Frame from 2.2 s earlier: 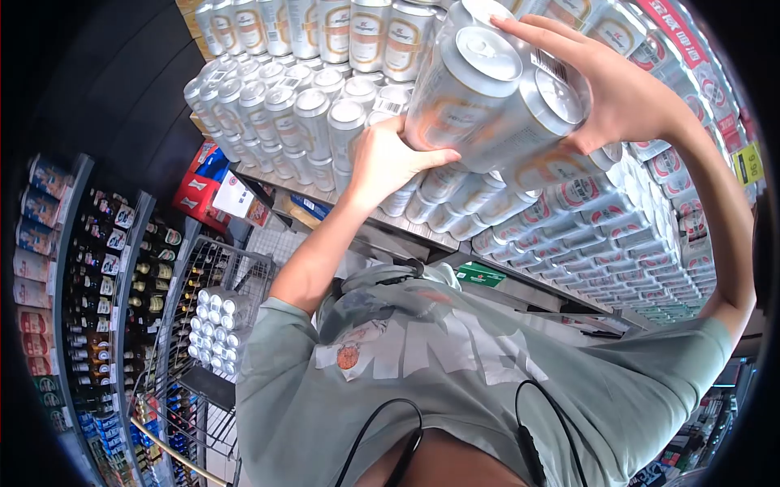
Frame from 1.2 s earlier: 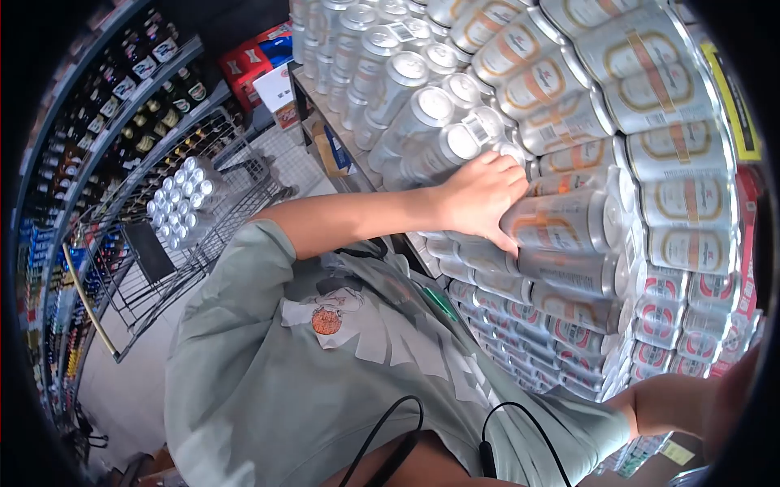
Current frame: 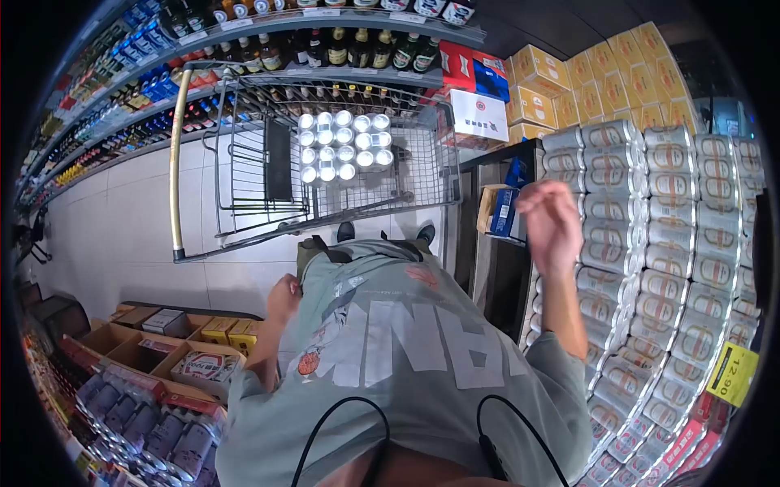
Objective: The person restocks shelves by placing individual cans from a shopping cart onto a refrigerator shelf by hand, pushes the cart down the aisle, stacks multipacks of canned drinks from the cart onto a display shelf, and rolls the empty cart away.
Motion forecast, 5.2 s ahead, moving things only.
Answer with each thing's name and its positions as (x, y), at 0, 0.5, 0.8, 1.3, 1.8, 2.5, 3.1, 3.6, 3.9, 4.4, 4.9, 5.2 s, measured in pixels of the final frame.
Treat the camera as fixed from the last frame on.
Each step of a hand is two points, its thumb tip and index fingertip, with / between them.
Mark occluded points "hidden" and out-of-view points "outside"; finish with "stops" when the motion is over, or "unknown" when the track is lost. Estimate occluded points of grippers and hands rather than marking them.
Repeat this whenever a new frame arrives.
six-pack of silver beer cans: (373, 141) (373, 141) (373, 141) (373, 141) (373, 141) (374, 149) (431, 160) (659, 249) (688, 320) (676, 345) (667, 330) (649, 319)
left hand: (295, 284)/(293, 281) (291, 283)/(294, 279) (294, 280)/(297, 276) (297, 275)/(293, 267) (299, 294)/(297, 291) (372, 156)/(373, 168) (399, 156)/(399, 152) (653, 188)/(644, 185) (701, 259)/(696, 259) (684, 294)/(682, 295) (680, 290)/(677, 295) (614, 277)/(615, 275)
right hand: (562, 197)/(542, 189) (444, 208)/(433, 208) (456, 205)/(446, 202) (425, 204)/(416, 202) (387, 176)/(380, 178) (374, 126)/(380, 119) (470, 164)/(468, 163) (665, 304)/(662, 300) (688, 372)/(684, 364) (677, 382)/(670, 386) (671, 392)/(678, 373) (632, 400)/(630, 392)

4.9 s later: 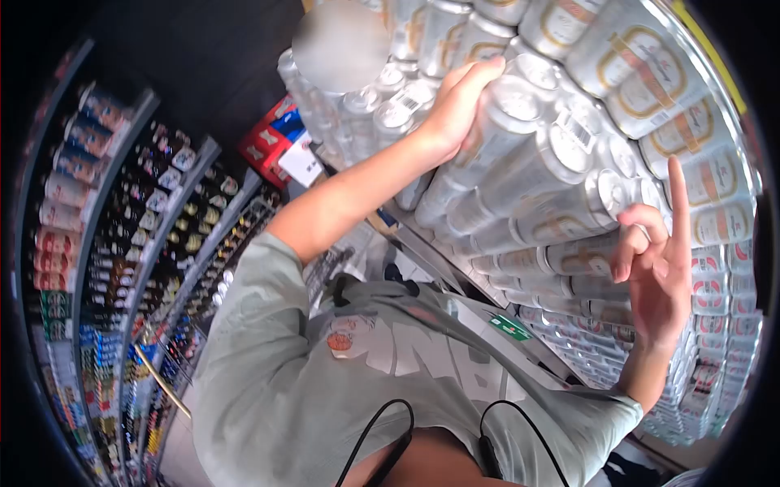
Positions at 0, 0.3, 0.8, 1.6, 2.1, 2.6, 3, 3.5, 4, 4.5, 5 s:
six-pack of silver beer cans: (536, 146) (470, 186) stops
six-pack of silver beer cans: (250, 311) (250, 311) (250, 311) (242, 313) (242, 311) (241, 315) (219, 322) (167, 337) (130, 191) (304, 44) (366, 40)
wire shopping cart with a yellow handle: (225, 304) (225, 304) (225, 304) (233, 325) (233, 327) (233, 322) (229, 317) (223, 316) stops
left hand: (492, 68)/(504, 78) (377, 206)/(386, 196) (234, 417)/(232, 410) (197, 377)/(195, 379) (194, 377)/(192, 377) (191, 377)/(190, 376) (182, 381)/(175, 382) (192, 333)/(210, 321) (166, 181)/(198, 139) (328, 96)/(327, 66) (375, 110)/(355, 76)
right hand: (661, 255)/(662, 169) (499, 390)/(504, 364) (299, 338)/(304, 343) (249, 322)/(230, 316) (252, 314)/(227, 317) (249, 317)/(231, 322) (240, 322)/(213, 323) (186, 353)/(147, 342) (164, 208)/(86, 169) (374, 68)/outside (421, 64)/outside

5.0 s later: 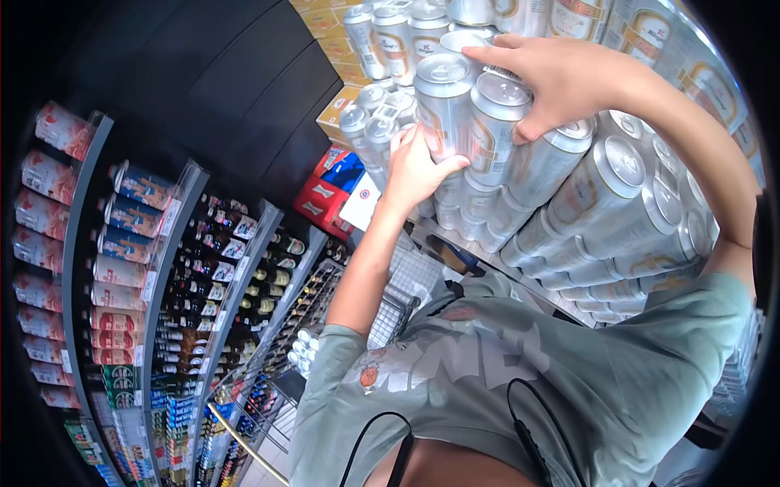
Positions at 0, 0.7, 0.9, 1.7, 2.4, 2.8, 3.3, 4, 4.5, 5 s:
six-pack of silver beer cans: (494, 116) (285, 285) (285, 285) (285, 285) (285, 285) (285, 285) (285, 285) (285, 285) (285, 285) hidden
six-pack of silver beer cans: (305, 351) (305, 351) (305, 351) (299, 356) (307, 349) (316, 354) (294, 359) (255, 133) (288, 120) (228, 238)
wire shopping cart with a yellow handle: (299, 365) (299, 365) (299, 365) (329, 379) (318, 386) (324, 382) (348, 397) (328, 393) (330, 398) (325, 408)
left hand: (469, 170)/(434, 133) (412, 318)/(399, 296) (328, 381)/(306, 376) (274, 430)/(277, 430) (272, 430)/(272, 429) (281, 437)/(278, 435) (309, 456)/(306, 453) (318, 459)/(317, 458) (324, 466)/(327, 464) (327, 473)/(330, 469)
right hand: (534, 131)/(474, 46) (401, 414)/(333, 397) (350, 418)/(317, 404) (294, 361)/(275, 358) (312, 354)/(287, 360) (324, 360)/(299, 364) (298, 362)/(269, 365) (242, 122)/(224, 111) (284, 112)/(275, 85) (228, 260)/(221, 251)

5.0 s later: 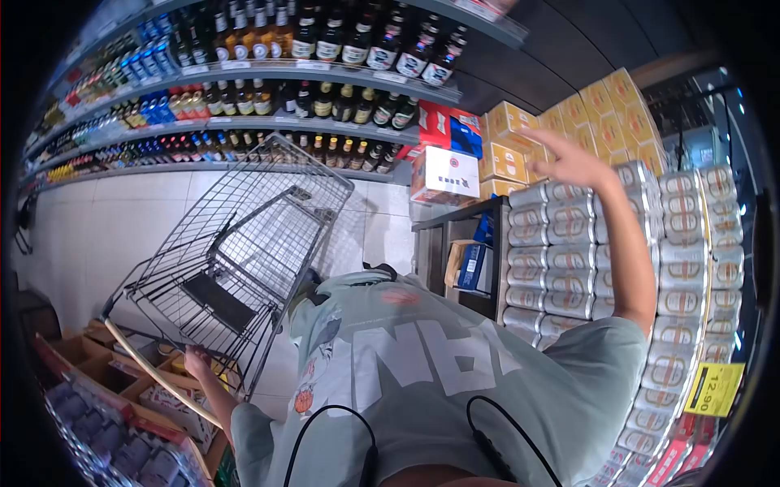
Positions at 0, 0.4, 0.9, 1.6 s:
wire shopping cart with a yellow handle: (238, 262) (226, 265) (211, 271) (138, 263)
left hand: (188, 345)/(195, 345) (194, 343)/(201, 344) (193, 359)/(199, 358) (136, 342)/(138, 349)
right hand: (531, 167)/(520, 131) (390, 198)/(384, 184) (338, 222)/(340, 215) (185, 206)/(177, 205)

